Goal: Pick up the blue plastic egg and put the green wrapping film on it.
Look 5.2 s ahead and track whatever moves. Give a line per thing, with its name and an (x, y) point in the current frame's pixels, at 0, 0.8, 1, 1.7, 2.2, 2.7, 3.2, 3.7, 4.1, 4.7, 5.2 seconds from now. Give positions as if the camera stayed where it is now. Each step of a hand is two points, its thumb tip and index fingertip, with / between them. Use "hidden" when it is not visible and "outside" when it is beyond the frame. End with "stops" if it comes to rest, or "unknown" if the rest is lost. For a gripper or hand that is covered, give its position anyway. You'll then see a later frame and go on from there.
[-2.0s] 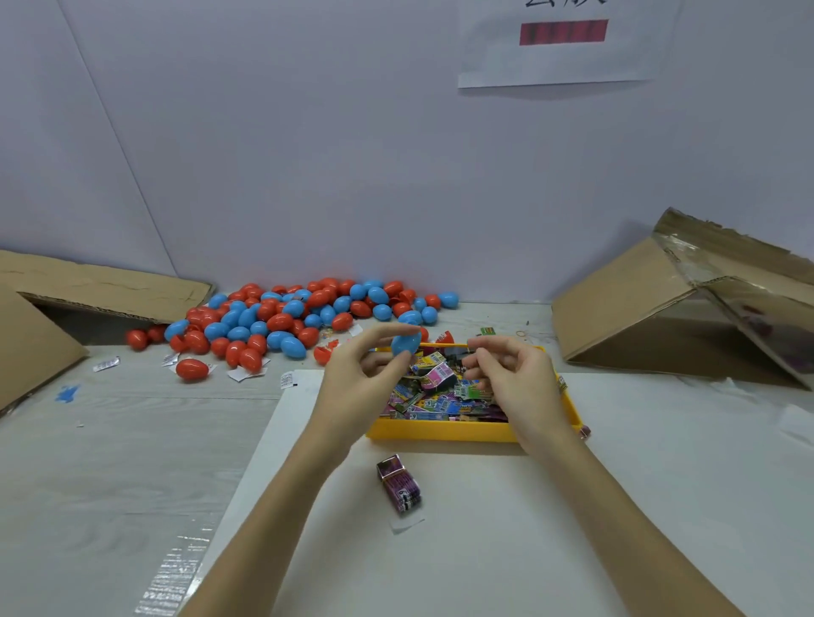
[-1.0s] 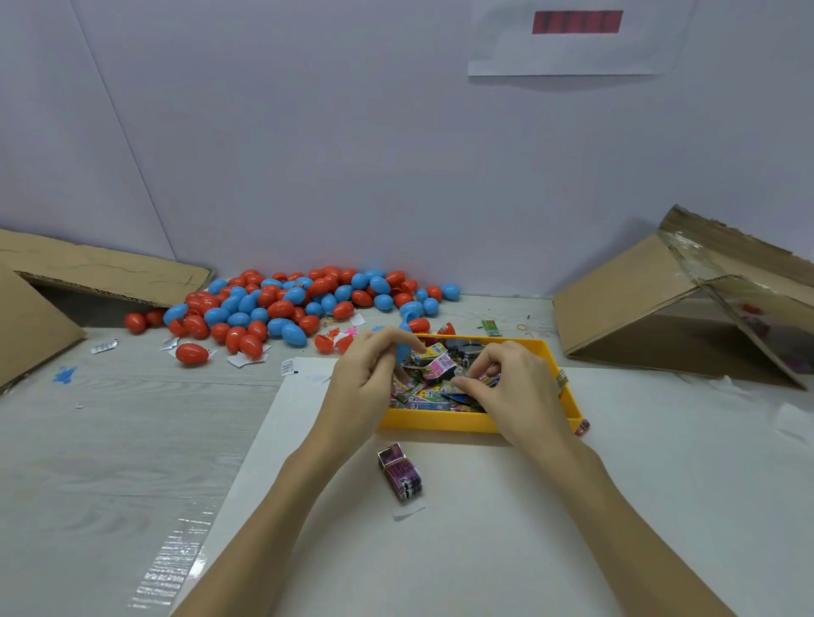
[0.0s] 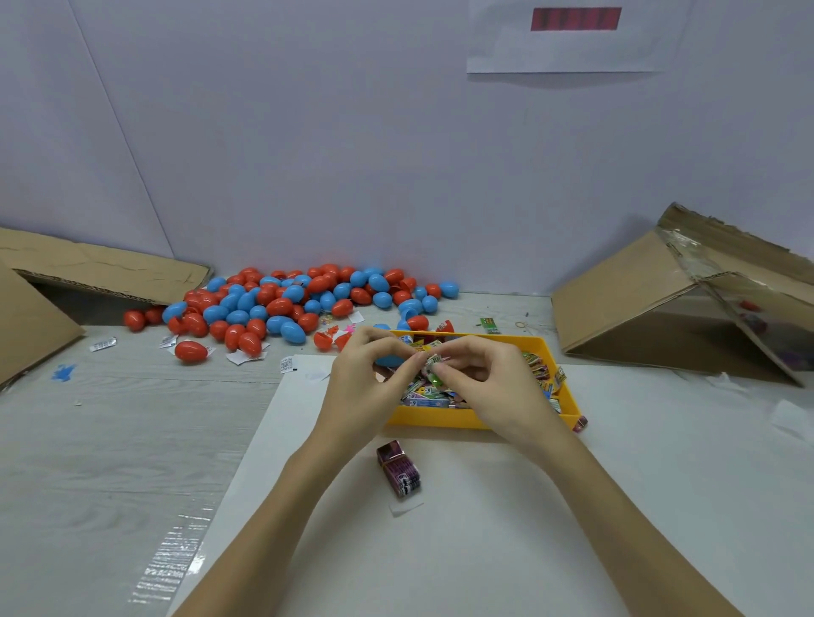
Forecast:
blue plastic egg: (388, 360) (404, 344) (427, 355) (422, 348) (421, 346) (420, 348) (420, 350) (424, 342) (433, 341) (436, 343) (426, 352)
green wrapping film: (432, 365) (450, 355) (451, 354) (439, 341) (438, 341) (438, 343) (437, 343) (440, 349) (444, 356) (444, 359) (428, 360)
left hand: (424, 355)/(423, 355) (411, 352)/(423, 312) (431, 365)/(429, 341) (428, 352)/(424, 330) (429, 361)/(422, 326) (426, 357)/(413, 318) (425, 358)/(418, 320) (429, 357)/(425, 314) (435, 356)/(431, 316) (427, 353)/(431, 321) (428, 365)/(429, 328)
right hand: (434, 363)/(430, 351) (458, 339)/(450, 355) (457, 335)/(449, 348) (446, 343)/(446, 325) (441, 341)/(442, 330) (441, 343)/(442, 332) (442, 343)/(443, 328) (445, 336)/(425, 343) (443, 330)/(418, 341) (440, 325)/(415, 346) (437, 332)/(418, 348)

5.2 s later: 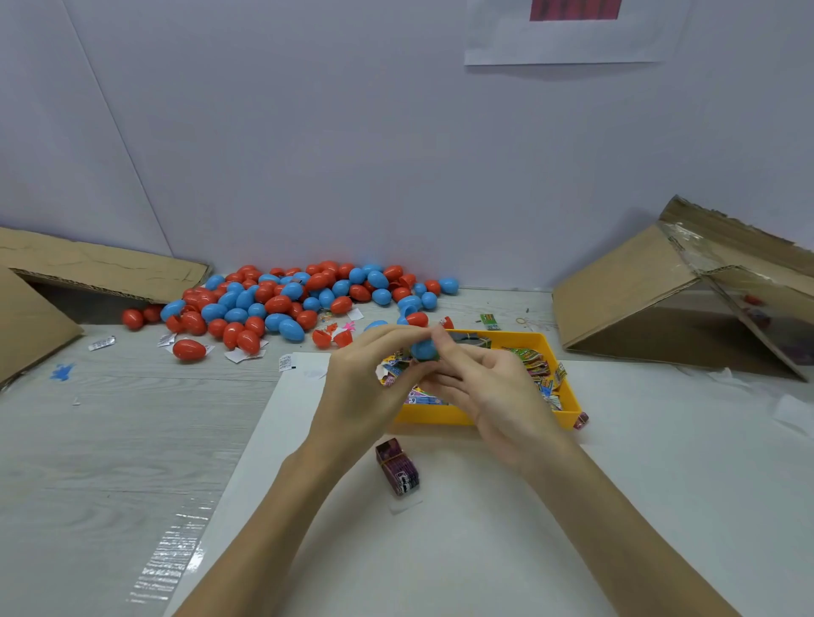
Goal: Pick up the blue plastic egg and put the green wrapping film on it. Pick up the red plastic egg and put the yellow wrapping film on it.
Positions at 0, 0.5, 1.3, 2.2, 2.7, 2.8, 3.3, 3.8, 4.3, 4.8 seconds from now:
blue plastic egg: (425, 349) (433, 349) (453, 329) hidden hidden hidden hidden hidden hidden hidden
green wrapping film: (426, 357) (425, 358) (450, 342) hidden hidden hidden hidden hidden hidden hidden
red plastic egg: (307, 321) (307, 321) (307, 321) (331, 304) (343, 296) (354, 302) (427, 338) (383, 336) (401, 333) (407, 369)
left hand: (427, 362)/(427, 325) (424, 371)/(428, 324) (432, 362)/(411, 303) (322, 305)/(317, 295) (359, 286)/(361, 277) (383, 290)/(391, 288) (420, 324)/(421, 322) (398, 322)/(402, 318) (392, 318)/(402, 312) (391, 343)/(418, 342)
right hand: (435, 328)/(416, 345) (416, 351)/(425, 337) (450, 328)/(439, 335) (479, 334)/(460, 336) (475, 338)/(458, 339) (471, 341)/(456, 335) (423, 360)/(436, 312) (467, 371)/(473, 361) (476, 363)/(480, 366) (469, 354)/(464, 364)

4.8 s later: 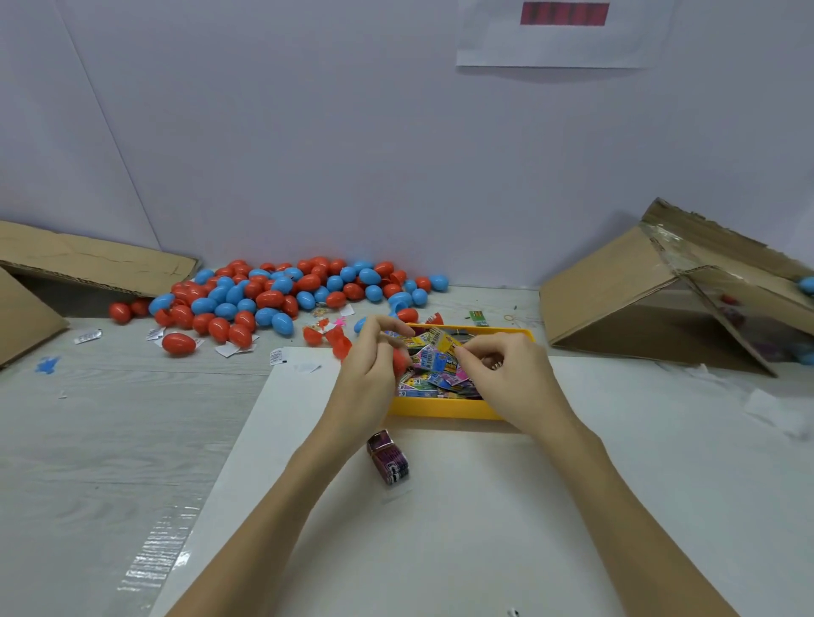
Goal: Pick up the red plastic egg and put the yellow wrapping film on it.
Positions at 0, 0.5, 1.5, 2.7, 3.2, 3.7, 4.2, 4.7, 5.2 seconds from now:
red plastic egg: (398, 361) (382, 358) (411, 349) (418, 332) (418, 329) (423, 328) (425, 335) (427, 346) (427, 344)
yellow wrapping film: (446, 343) (427, 346) (437, 352) (439, 328) (439, 329) (433, 349) (430, 352) (425, 351) (426, 340)
left hand: (382, 337)/(409, 336) (420, 347)/(418, 344) (430, 341)/(420, 330) (418, 340)/(421, 309) (419, 339)/(416, 304) (424, 336)/(424, 298) (418, 337)/(431, 309) (415, 334)/(429, 321) (432, 346)/(439, 319)
right hand: (458, 348)/(453, 359) (436, 356)/(430, 340) (448, 338)/(441, 351) (434, 336)/(441, 322) (433, 337)/(436, 324) (434, 332)/(412, 335) (431, 339)/(420, 346) (424, 334)/(399, 348) (430, 329)/(406, 343)

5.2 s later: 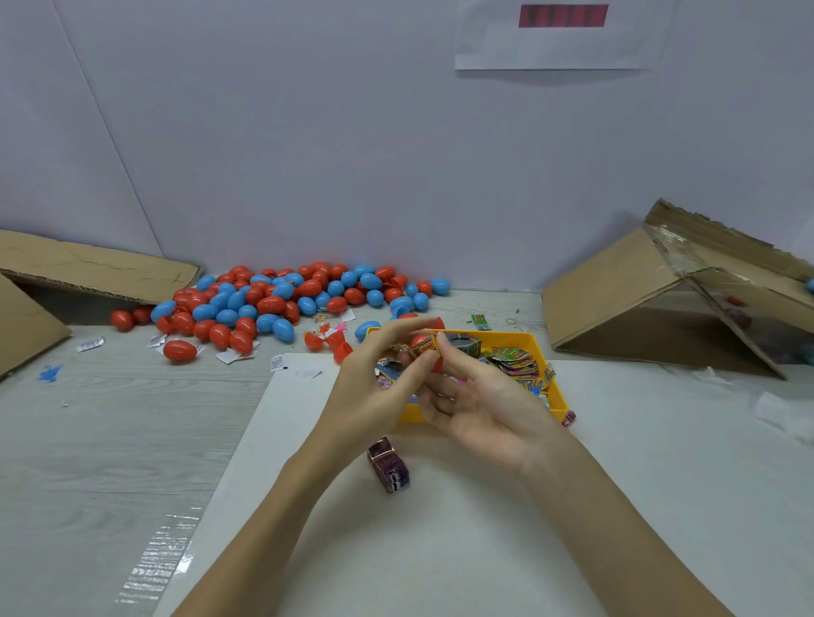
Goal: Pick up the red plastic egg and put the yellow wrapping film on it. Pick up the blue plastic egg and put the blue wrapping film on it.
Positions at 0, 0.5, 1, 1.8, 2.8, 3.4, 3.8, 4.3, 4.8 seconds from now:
red plastic egg: (426, 351) (418, 353) (457, 341) hidden hidden hidden hidden hidden hidden
yellow wrapping film: (426, 346) (408, 360) (447, 342) hidden hidden hidden hidden hidden hidden
blue plastic egg: (368, 331) (368, 331) hidden hidden (367, 316) (430, 339) (419, 337) (428, 340) (394, 333)
left hand: (432, 352)/(439, 325) (427, 366)/(427, 326) (424, 351)/(413, 317) (367, 306)/(372, 304) (361, 294)/(368, 306) (423, 349)/(429, 324) (424, 342)/(417, 318) (415, 334)/(426, 324) (402, 332)/(405, 313)
right hand: (430, 335)/(406, 349) (421, 341)/(414, 350) (457, 335)/(438, 341) (486, 330)/(466, 328) (485, 331)/(463, 332) (430, 350)/(432, 325) (420, 359)/(427, 313) (415, 361)/(433, 317) (436, 351)/(431, 327)

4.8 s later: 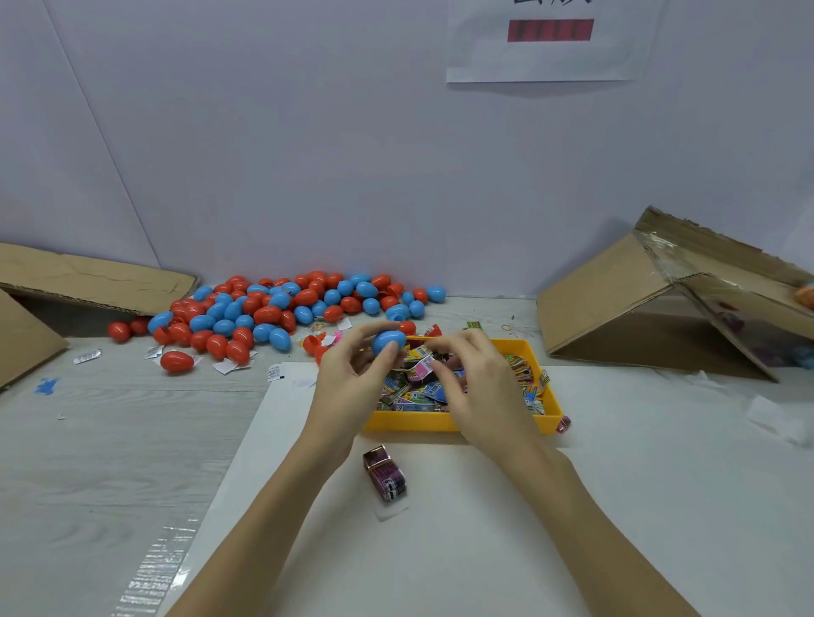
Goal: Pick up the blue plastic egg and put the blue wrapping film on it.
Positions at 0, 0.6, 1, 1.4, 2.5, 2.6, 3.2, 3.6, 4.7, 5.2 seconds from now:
blue plastic egg: (388, 342) (363, 355) (368, 359) (372, 362) (377, 367) (377, 367) (394, 340) (388, 353) (416, 348) (417, 349)
blue wrapping film: hidden hidden hidden (416, 371) (421, 366) (422, 366) (432, 356) (437, 349) (437, 349) (436, 340)
left hand: (397, 340)/(399, 322) (379, 346)/(400, 342) (383, 351)/(400, 345) (395, 357)/(403, 346) (404, 357)/(406, 357) (404, 356)/(407, 357) (416, 355)/(421, 348) (405, 351)/(419, 334) (419, 352)/(417, 325) (423, 364)/(414, 324)
right hand: (431, 359)/(425, 335) (417, 374)/(414, 397) (409, 379)/(406, 413) (425, 380)/(415, 376) (460, 342)/(439, 351) (464, 339)/(441, 348) (437, 359)/(422, 361) (441, 363)/(432, 361) (447, 340)/(433, 345) (438, 345)/(435, 339)

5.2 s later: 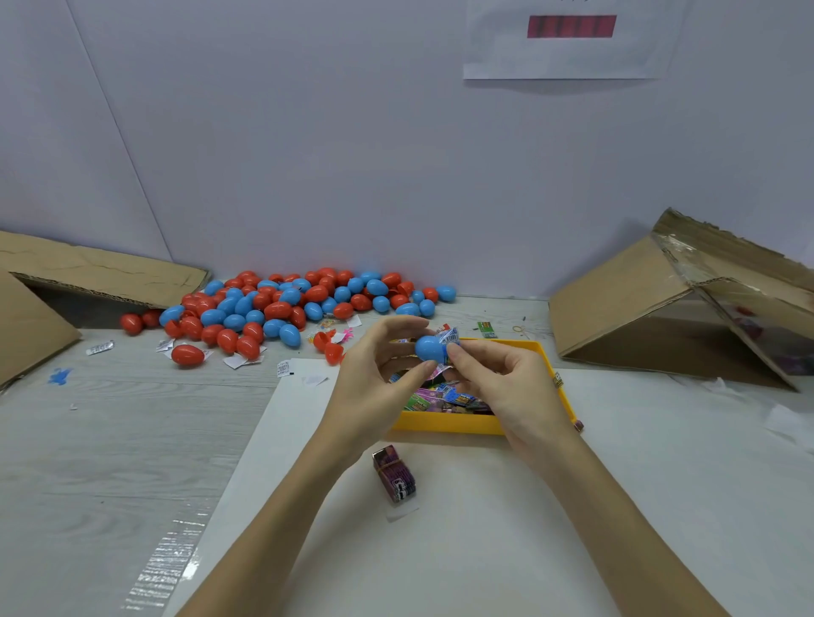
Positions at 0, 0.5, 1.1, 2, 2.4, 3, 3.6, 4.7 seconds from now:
blue wrapping film: (449, 340) (450, 336) (452, 334) (453, 360) (453, 360) (443, 361) (442, 362) (442, 356)
left hand: (436, 364)/(427, 323) (437, 364)/(428, 318) (434, 364)/(431, 319) (441, 365)/(438, 321) (440, 362)/(444, 318) (428, 344)/(436, 311) (428, 345)/(442, 323) (435, 349)/(438, 340)
right hand: (451, 345)/(447, 338) (454, 343)/(450, 332) (454, 339)/(449, 334) (445, 339)/(429, 352) (447, 340)/(429, 351) (440, 332)/(406, 352) (441, 333)/(404, 354) (423, 373)/(439, 344)

